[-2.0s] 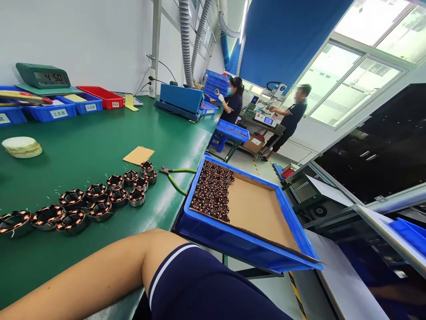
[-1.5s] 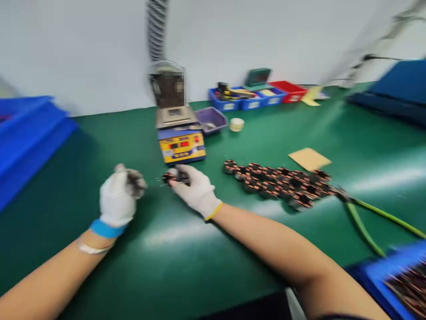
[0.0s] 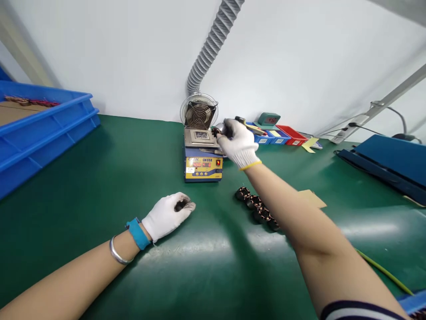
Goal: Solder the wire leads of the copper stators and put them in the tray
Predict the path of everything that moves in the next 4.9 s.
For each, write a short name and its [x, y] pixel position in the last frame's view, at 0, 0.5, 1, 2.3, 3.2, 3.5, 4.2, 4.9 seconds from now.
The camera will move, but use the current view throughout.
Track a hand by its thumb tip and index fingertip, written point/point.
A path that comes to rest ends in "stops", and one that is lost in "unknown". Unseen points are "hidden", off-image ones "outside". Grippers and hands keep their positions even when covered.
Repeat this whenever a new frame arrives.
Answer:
copper-wound stator: [222, 132] [208, 118] [209, 118] [216, 122] [213, 123] [215, 123] [239, 208] [249, 212]
left hand: [193, 205]/[190, 206] [192, 205]/[191, 207] [191, 201]/[191, 196] [188, 199]/[182, 180] [187, 199]/[182, 182] [187, 198]/[182, 182] [188, 198]/[181, 181] [233, 255]/[231, 219]
right hand: [218, 137]/[221, 124] [206, 131]/[205, 121] [206, 126]/[207, 117] [210, 125]/[214, 121] [209, 126]/[213, 123] [210, 126]/[214, 122] [241, 208]/[237, 202] [294, 253]/[310, 212]

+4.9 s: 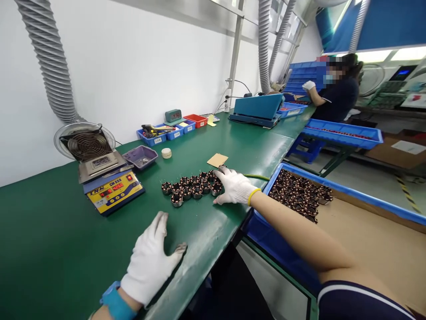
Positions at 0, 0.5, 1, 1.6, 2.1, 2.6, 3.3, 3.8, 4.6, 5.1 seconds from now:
bunch of copper-wound stators: [216, 182] [216, 182] [221, 171] [221, 173] [218, 174] [214, 176] [210, 182] [218, 183] [332, 225] [337, 220]
left hand: [175, 243]/[162, 216] [228, 242]/[223, 212] [220, 233]/[212, 208] [221, 233]/[215, 210] [223, 241]/[221, 213] [221, 237]/[217, 215] [222, 237]/[218, 216] [223, 237]/[219, 217] [222, 242]/[217, 219] unknown
right hand: [217, 203]/[215, 170] [211, 199]/[209, 173] [203, 194]/[211, 173] [210, 187]/[220, 174] [213, 190]/[218, 176] [203, 188]/[212, 178] [200, 197]/[209, 183] [205, 192]/[214, 191] [323, 242]/[326, 226] [346, 238]/[350, 208]

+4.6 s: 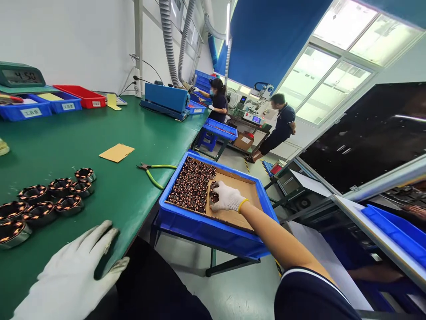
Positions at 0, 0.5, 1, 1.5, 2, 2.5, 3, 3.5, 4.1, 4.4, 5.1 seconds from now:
bunch of copper-wound stators: [214, 193] [217, 189] [220, 190] [213, 204] hidden hidden hidden hidden hidden hidden hidden
bunch of copper-wound stators: [73, 189] [73, 189] [73, 189] [73, 189] [73, 189] [66, 197] [66, 195] [60, 198] [59, 196] [68, 192] [83, 185]
right hand: [210, 207]/[212, 195] [221, 199]/[223, 178] [222, 201]/[221, 192] [213, 214]/[210, 198] [62, 227]/[64, 179] [38, 229]/[55, 188] [54, 223]/[55, 187] [58, 211]/[46, 202] [45, 222]/[49, 200] unknown

